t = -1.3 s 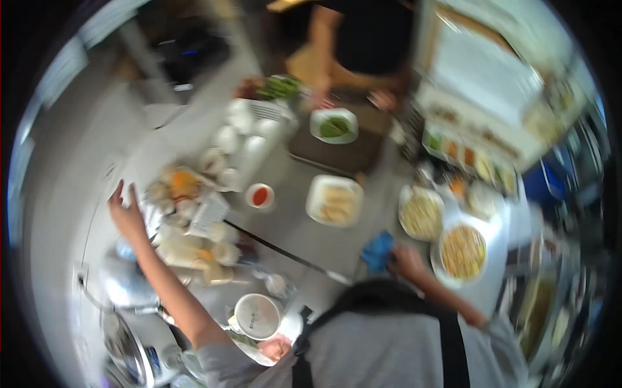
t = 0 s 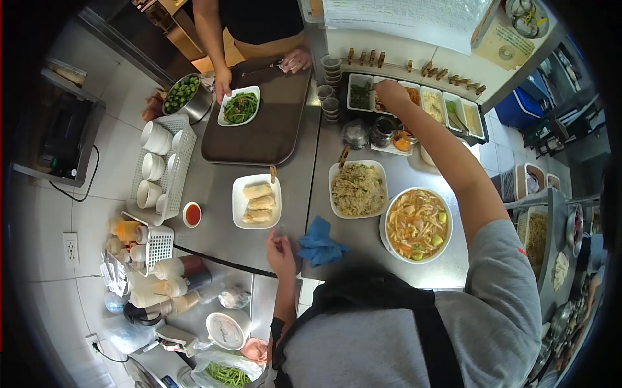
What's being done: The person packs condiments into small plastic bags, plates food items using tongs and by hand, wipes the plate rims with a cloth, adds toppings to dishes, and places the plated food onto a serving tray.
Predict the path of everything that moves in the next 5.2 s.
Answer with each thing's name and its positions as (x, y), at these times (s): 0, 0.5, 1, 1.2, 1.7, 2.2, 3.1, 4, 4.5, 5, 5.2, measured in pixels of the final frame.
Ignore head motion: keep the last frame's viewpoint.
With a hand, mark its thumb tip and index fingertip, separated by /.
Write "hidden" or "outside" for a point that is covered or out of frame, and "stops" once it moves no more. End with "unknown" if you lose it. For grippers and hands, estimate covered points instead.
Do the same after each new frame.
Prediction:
white square plate of spring rolls: (257, 202) (257, 202) (257, 202) (257, 202) (257, 202) (257, 202) (245, 133) (245, 128) stops
metal topping spoon: (370, 89) (370, 96) (400, 117) (430, 190) (453, 204) (365, 97) (391, 90) (394, 96) (390, 98) stops
left hand: (285, 238)/(276, 229) (281, 236)/(273, 228) (282, 236)/(281, 232) (280, 237)/(288, 238) (281, 237)/(289, 239) (271, 239)/(272, 236) (237, 147)/(236, 150) (259, 218)/(247, 206) (294, 223)/(290, 209) (290, 223)/(289, 211) (300, 222)/(299, 214)
right hand: (382, 98)/(379, 93) (384, 100)/(381, 100) (423, 132)/(414, 124) (448, 211)/(443, 201) (462, 231)/(462, 218) (368, 101)/(375, 98) (397, 93)/(399, 94) (401, 100)/(400, 96) (399, 104)/(398, 104) (395, 98)/(394, 96) (397, 101)/(396, 98)

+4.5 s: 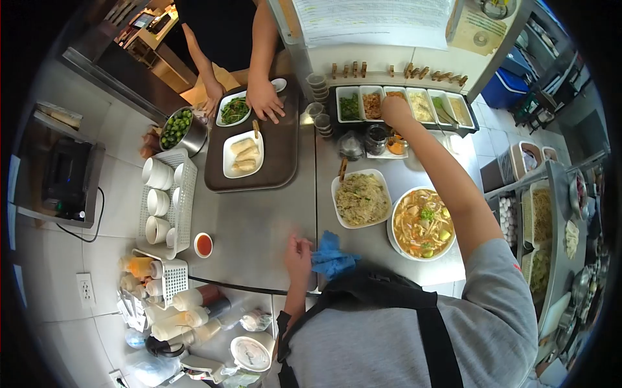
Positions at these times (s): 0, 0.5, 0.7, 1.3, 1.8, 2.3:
metal topping spoon: (378, 105) (378, 103) (377, 106) (411, 132) (443, 224) (382, 105)
left hand: (304, 240)/(298, 227) (300, 241)/(298, 229) (310, 239)/(307, 231) (338, 263)/(329, 262) (334, 259)/(329, 256) (336, 269)/(331, 261)
right hand: (387, 110)/(387, 110) (382, 105)/(382, 102) (385, 107)/(384, 104) (423, 144)/(419, 136) (457, 239)/(451, 228) (384, 107)/(387, 102)

